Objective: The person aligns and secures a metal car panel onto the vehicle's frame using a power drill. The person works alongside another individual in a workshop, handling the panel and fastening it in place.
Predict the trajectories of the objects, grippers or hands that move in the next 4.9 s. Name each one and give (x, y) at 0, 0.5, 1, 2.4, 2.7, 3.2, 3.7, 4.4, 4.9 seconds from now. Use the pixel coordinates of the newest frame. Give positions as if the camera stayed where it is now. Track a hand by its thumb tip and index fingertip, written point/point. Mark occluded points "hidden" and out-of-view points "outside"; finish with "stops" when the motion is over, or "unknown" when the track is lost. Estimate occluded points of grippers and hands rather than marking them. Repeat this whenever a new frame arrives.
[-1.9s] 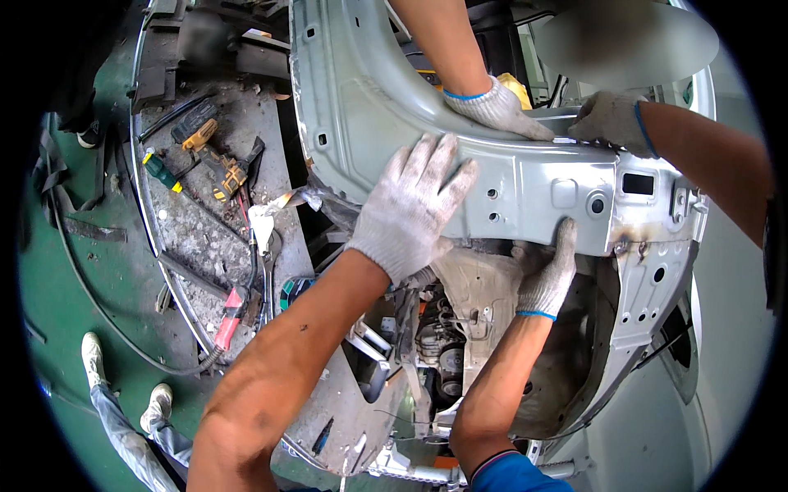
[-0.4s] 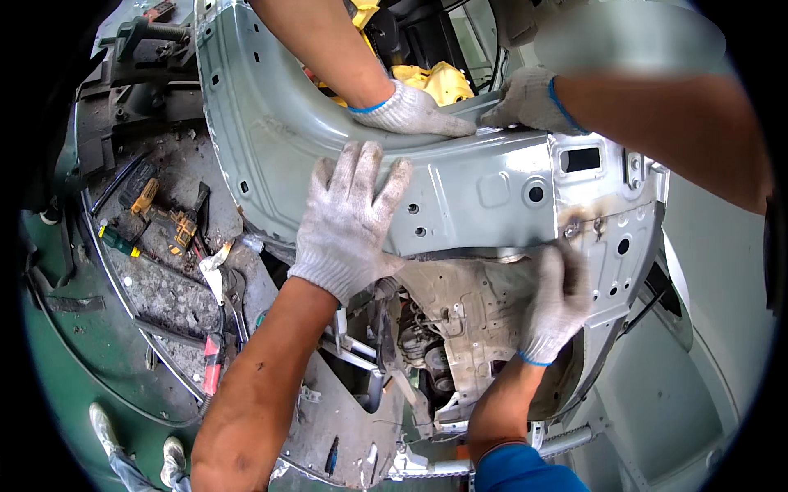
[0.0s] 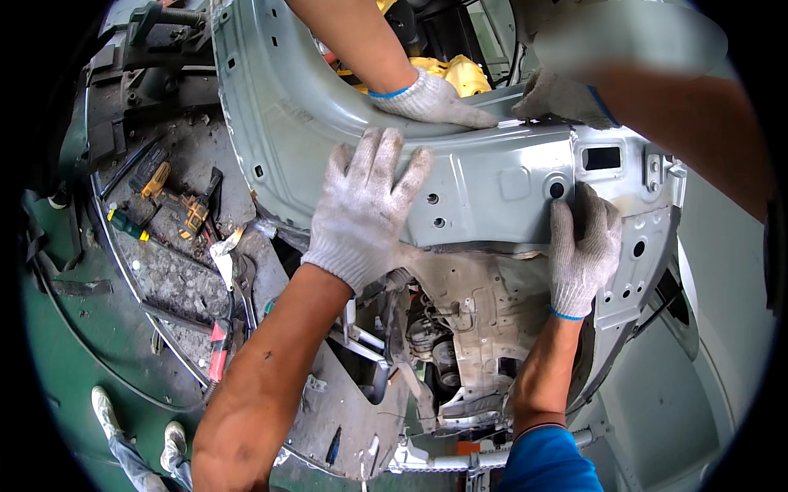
left hand: (414, 249)/(425, 147) (420, 249)/(424, 149) (419, 248)/(426, 150) (411, 244)/(424, 149) (413, 241)/(424, 150) (421, 243)/(425, 152) (415, 246)/(423, 155) (389, 247)/(390, 161) (381, 249)/(380, 166)
right hand: (560, 205)/(585, 189) (551, 201)/(579, 185) (551, 202)/(579, 186) (477, 222)/(471, 223) (470, 209)/(471, 213) (467, 216)/(479, 212) (456, 214)/(471, 212) (428, 210)/(455, 222) (419, 217)/(444, 237)

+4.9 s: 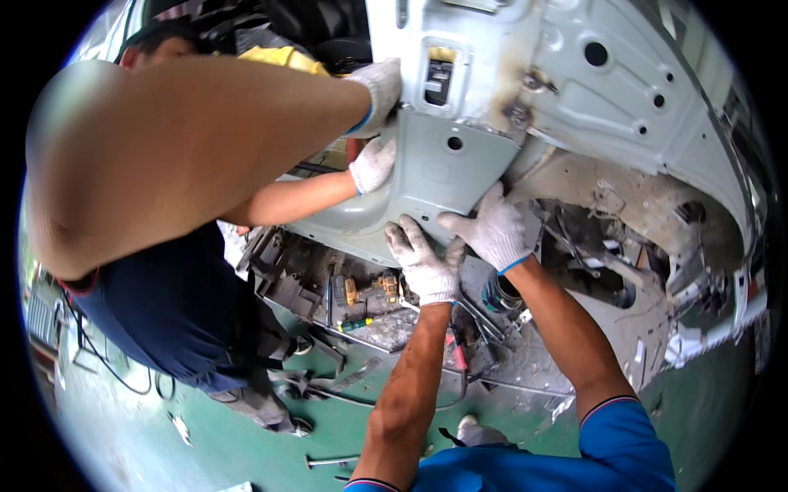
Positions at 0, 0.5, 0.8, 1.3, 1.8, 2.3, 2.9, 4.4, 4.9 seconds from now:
curved gray metal car panel: (406, 203) (409, 202) (406, 195) (412, 186) (416, 182) (412, 183) (410, 184) (397, 193) (396, 195)

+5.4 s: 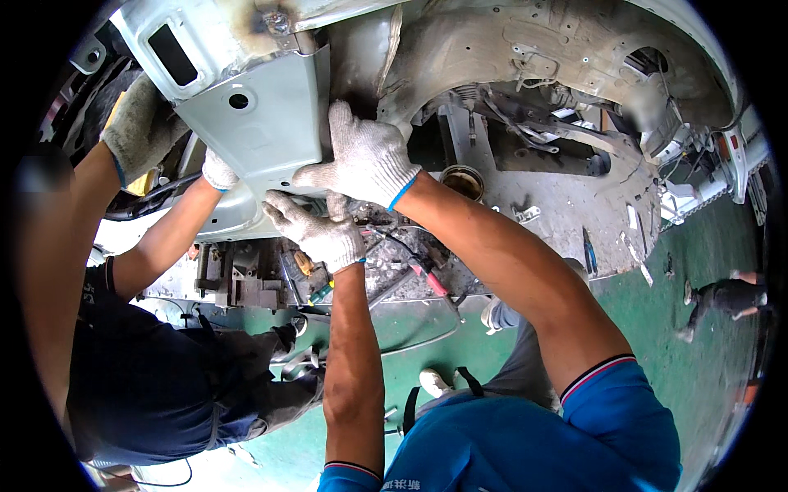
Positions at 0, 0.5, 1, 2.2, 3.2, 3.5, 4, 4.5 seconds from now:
left hand: (341, 184)/(266, 194) (344, 184)/(266, 194) (339, 184)/(264, 194) (352, 177)/(281, 186) (355, 176)/(282, 187) (352, 176)/(281, 188) (350, 178)/(278, 191) (347, 182)/(268, 193)
right hand: (302, 178)/(343, 120) (304, 180)/(345, 124) (297, 180)/(336, 127) (315, 171)/(353, 116) (314, 173)/(349, 118) (317, 171)/(352, 118) (314, 172)/(354, 120) (306, 180)/(347, 122)

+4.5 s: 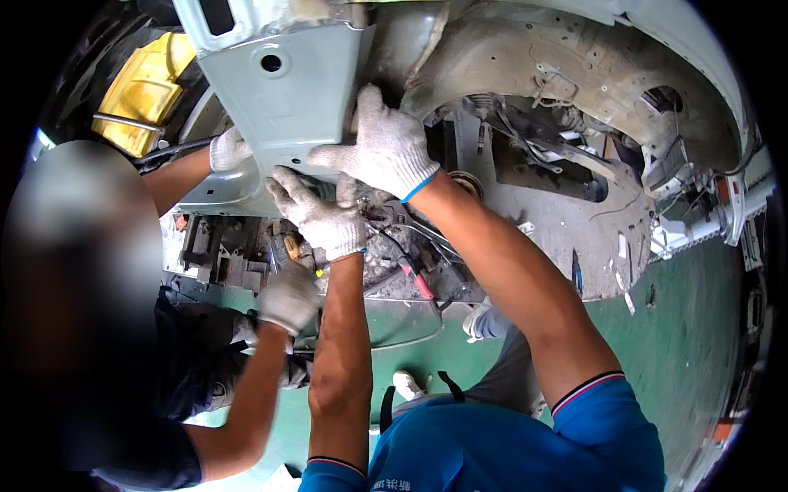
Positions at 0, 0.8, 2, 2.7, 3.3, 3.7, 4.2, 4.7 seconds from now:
small silver metal tool: hidden hidden hidden hidden hidden hidden (368, 310) (353, 362)
right hand: (316, 161)/(366, 109) (312, 162)/(363, 109) (321, 161)/(367, 111) (316, 157)/(366, 106) (475, 269)/(473, 256) (470, 275)/(471, 271) (376, 332)/(373, 327) (350, 353)/(349, 356)

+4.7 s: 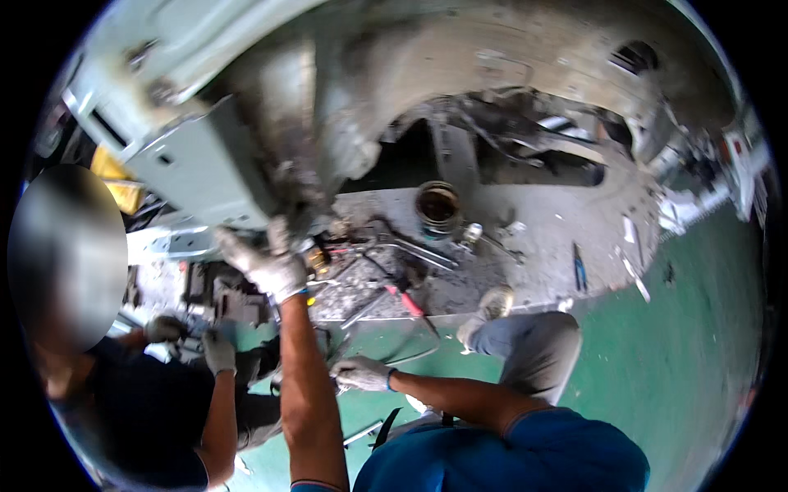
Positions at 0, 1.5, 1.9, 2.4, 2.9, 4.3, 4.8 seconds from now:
orange and black cordless impact driver: (311, 258) (311, 258) (311, 258) (311, 258) (311, 258) (307, 281) (294, 380)
curved gray metal car panel: (209, 203) (218, 212) (228, 195) (225, 203) (237, 199) (328, 159) (289, 188)
left hand: (281, 218)/(219, 227) (299, 212)/(229, 226) (303, 206)/(239, 218) (300, 206)/(238, 213) (308, 209)/(239, 206) (311, 275)/(301, 264) (303, 373)/(281, 362)
right hand: (336, 378)/(335, 381) (463, 287)/(464, 290) (325, 196)/(337, 156) (253, 162)/(282, 108) (261, 142)/(285, 86) (429, 71)/(424, 34) (336, 91)/(337, 59)

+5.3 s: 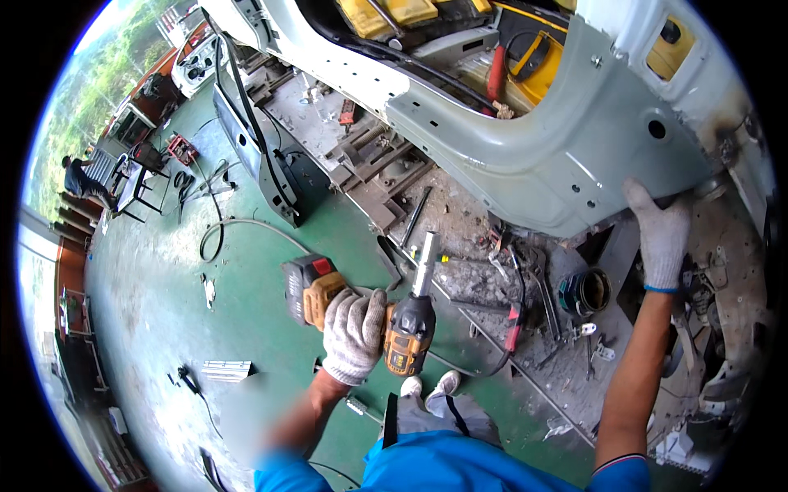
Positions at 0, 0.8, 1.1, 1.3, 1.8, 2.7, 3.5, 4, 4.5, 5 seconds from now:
orange and black cordless impact driver: (363, 314) (333, 92) (376, 55) (414, 36) (473, 21) (486, 33) (494, 35) (491, 28) stops
curved gray metal car panel: (542, 166) (566, 178) (563, 184) (565, 192) (553, 174) (547, 164) stops
left hand: (381, 321)/(381, 290) (371, 178)/(379, 127) (403, 129)/(412, 92) (431, 111)/(460, 103) (484, 78)/(507, 80) (483, 88)/(516, 65) (489, 81)/(524, 73) stops
right hand: (630, 178)/(652, 167) (647, 220)/(668, 201) (644, 232)/(668, 215) (638, 237)/(659, 223) (629, 234)/(651, 220) (625, 229)/(650, 213) (626, 230)/(649, 216) (624, 232)/(649, 219) (624, 234)/(650, 220) (626, 230)/(650, 213)

